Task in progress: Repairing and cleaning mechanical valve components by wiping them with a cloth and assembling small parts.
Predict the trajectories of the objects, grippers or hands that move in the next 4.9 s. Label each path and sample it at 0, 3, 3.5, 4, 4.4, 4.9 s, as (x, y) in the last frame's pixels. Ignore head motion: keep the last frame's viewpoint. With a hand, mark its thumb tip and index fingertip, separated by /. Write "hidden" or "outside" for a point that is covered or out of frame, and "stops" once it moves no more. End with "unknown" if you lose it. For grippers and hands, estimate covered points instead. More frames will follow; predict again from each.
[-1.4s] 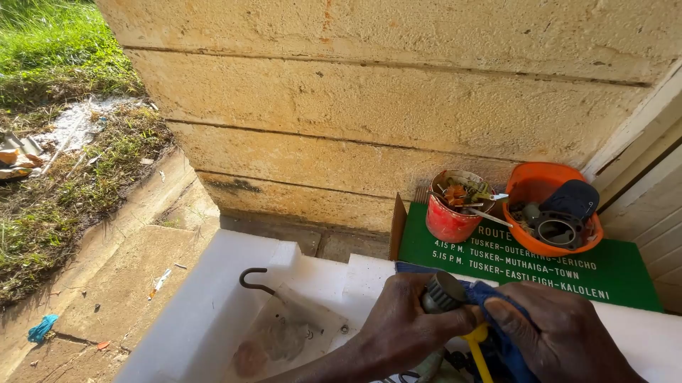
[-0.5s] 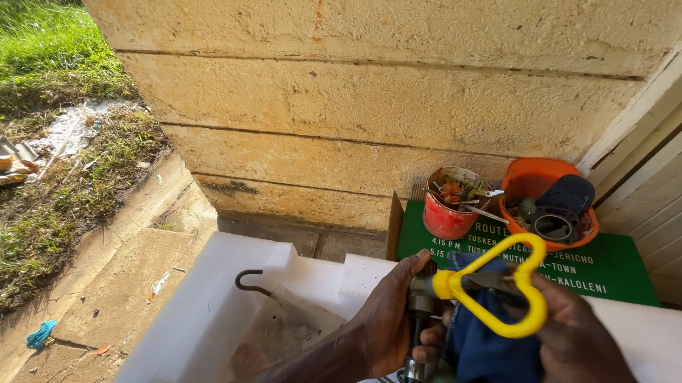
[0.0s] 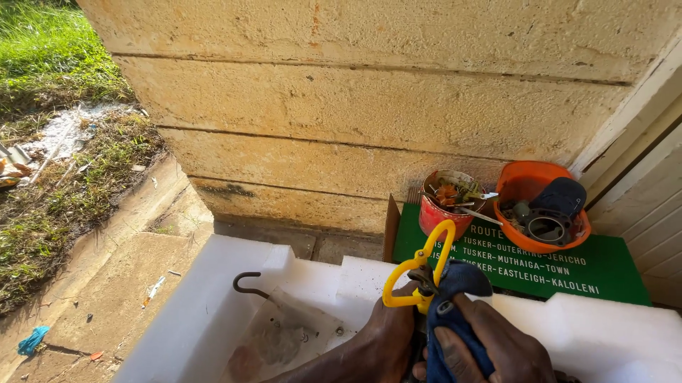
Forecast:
valve with yellow heart-shaped handle: (424, 298) hidden (418, 285) (456, 271) (453, 271) (442, 267)
blue cloth: (456, 319) hidden hidden (486, 296) (486, 301) (517, 292)

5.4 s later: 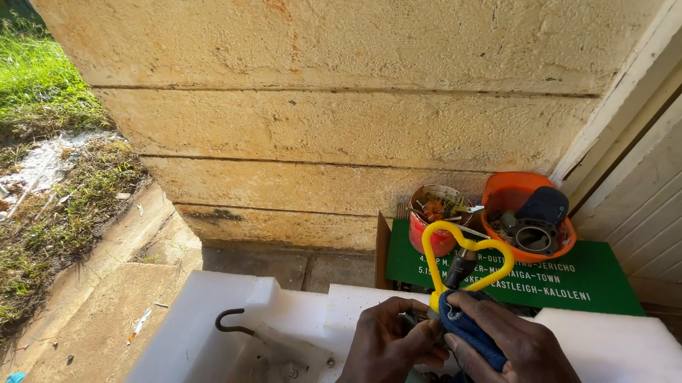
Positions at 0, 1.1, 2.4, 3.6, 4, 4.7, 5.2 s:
valve with yellow heart-shaped handle: (445, 298) (400, 288) (393, 282) (404, 286) (365, 274) (383, 293) (399, 300)
blue cloth: (471, 328) (466, 331) (429, 322) (459, 377) outside (429, 351) (440, 368)
left hand: (437, 319)/(439, 319) (397, 304)/(410, 309) (376, 295)/(392, 302) (390, 322)/(404, 275) (385, 279)/(379, 259) (396, 280)/(419, 303) (410, 303)/(426, 317)
right hand: (450, 347)/(451, 286) (430, 377)/(417, 337) (430, 357)/(416, 309) (448, 329)/(437, 338) (417, 348)/(413, 315) (437, 348)/(419, 295) (449, 309)/(443, 332)

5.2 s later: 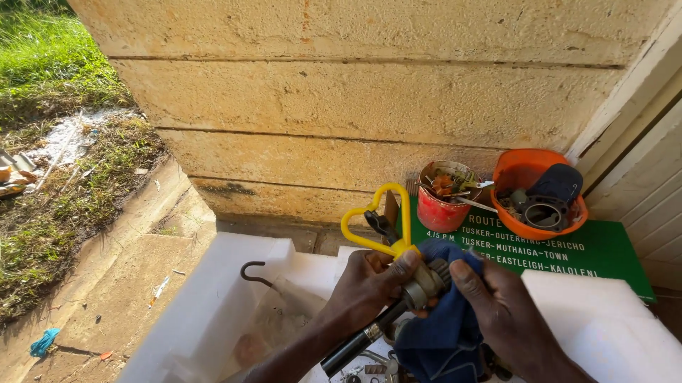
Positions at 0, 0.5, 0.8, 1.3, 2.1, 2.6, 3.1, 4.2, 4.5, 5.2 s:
valve with yellow heart-shaped handle: (405, 253) (418, 265) (424, 282) (428, 301) (383, 252) (376, 240) (405, 253) (421, 275) (402, 252) (436, 299)
blue cloth: (442, 319) (440, 328) (454, 342) (449, 346) (428, 304) (455, 309) (443, 346) (447, 338) (443, 336) (451, 346)
left hand: (415, 255)/(430, 271) (437, 296)/(438, 296) (440, 319)/(437, 293) (439, 333)/(452, 297) (400, 252)/(407, 269) (382, 229)/(405, 261) (417, 253)/(425, 273) (443, 288)/(437, 293) (427, 257)/(419, 280) (428, 319)/(424, 316)
right hand: (453, 266)/(447, 288) (442, 285)/(437, 269) (439, 293)/(432, 289) (432, 339)/(417, 319) (424, 310)/(412, 257) (473, 263)/(470, 245) (442, 297)/(433, 290) (459, 266)/(440, 278) (460, 265)/(441, 261) (463, 294)/(471, 236)

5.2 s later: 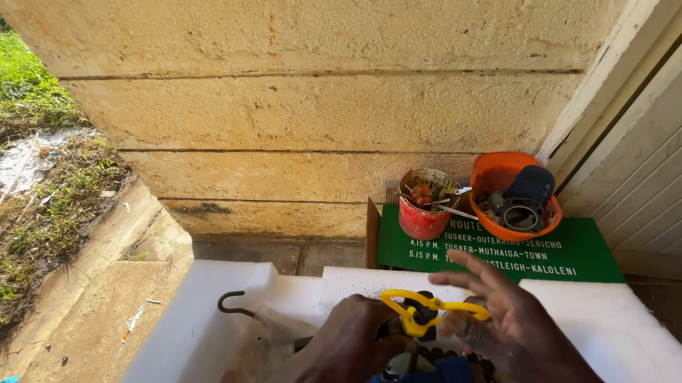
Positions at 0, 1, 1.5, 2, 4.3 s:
valve with yellow heart-shaped handle: (418, 321) (539, 182) (509, 185) (482, 196) (482, 196)
orange plastic bowl: (515, 197) (515, 197) (515, 197) (515, 197) (485, 202)
flat black rounded cover: (532, 185) (532, 185) (532, 185) (527, 185) (529, 226)
left hand: (411, 345)/(407, 340) (409, 328)/(403, 311) unknown
right hand: (445, 319)/(448, 252) (556, 176)/(561, 177) (514, 200)/(541, 210) (548, 193)/(553, 192) (537, 206)/(554, 215)

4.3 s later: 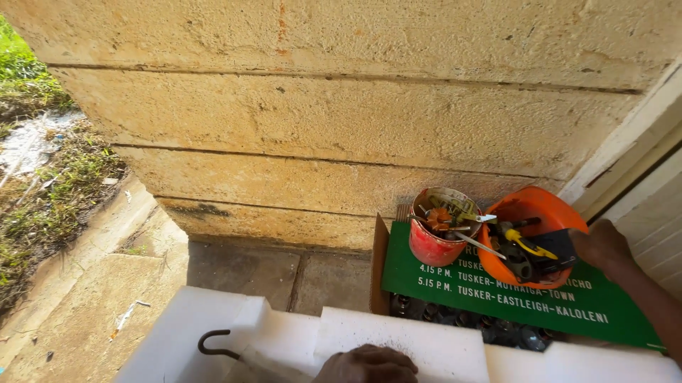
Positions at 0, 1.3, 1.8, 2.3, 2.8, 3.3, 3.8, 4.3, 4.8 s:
three-armed metal sprinkler rotor: hidden hidden hidden hidden hidden hidden (395, 362) (400, 355) (403, 346)
orange plastic bowl: (531, 237) (507, 153) (571, 348) stops
flat black rounded cover: (554, 248) (547, 226) stops
right hand: (567, 229)/(587, 241) (526, 238)/(524, 238) (522, 241)/(524, 249) (483, 234)/(479, 221) outside/(407, 369) outside outside/(459, 363) outside outside

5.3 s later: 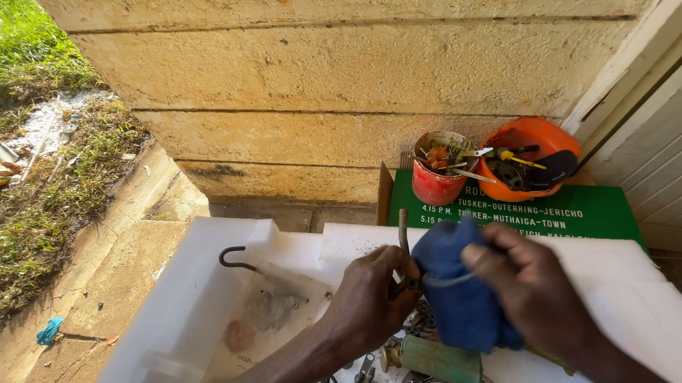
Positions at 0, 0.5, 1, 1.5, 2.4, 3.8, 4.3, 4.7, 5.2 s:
blue cloth: (460, 285) (445, 310) (430, 289) (485, 325) (411, 256) (459, 292) (450, 304) (464, 318) (442, 277)
three-armed metal sprinkler rotor: (407, 271) (413, 285) (404, 273) (401, 269) (388, 249) (427, 247) (405, 279) (407, 280) (389, 251)
left hand: (414, 286)/(412, 283) (410, 306)/(420, 293) (413, 299)/(417, 286) (414, 289)/(413, 255) (396, 247)/(390, 253) (377, 221)/(383, 251) (404, 292)/(403, 306) (403, 286)/(414, 295) (392, 255)/(401, 266)
right hand: (466, 254)/(452, 244) (416, 326)/(421, 304) (435, 316)/(444, 292) (477, 314)/(475, 296) (417, 285)/(396, 255) (430, 277)/(426, 261) (416, 309)/(404, 292) (447, 306)/(426, 306) (424, 293)/(422, 261)

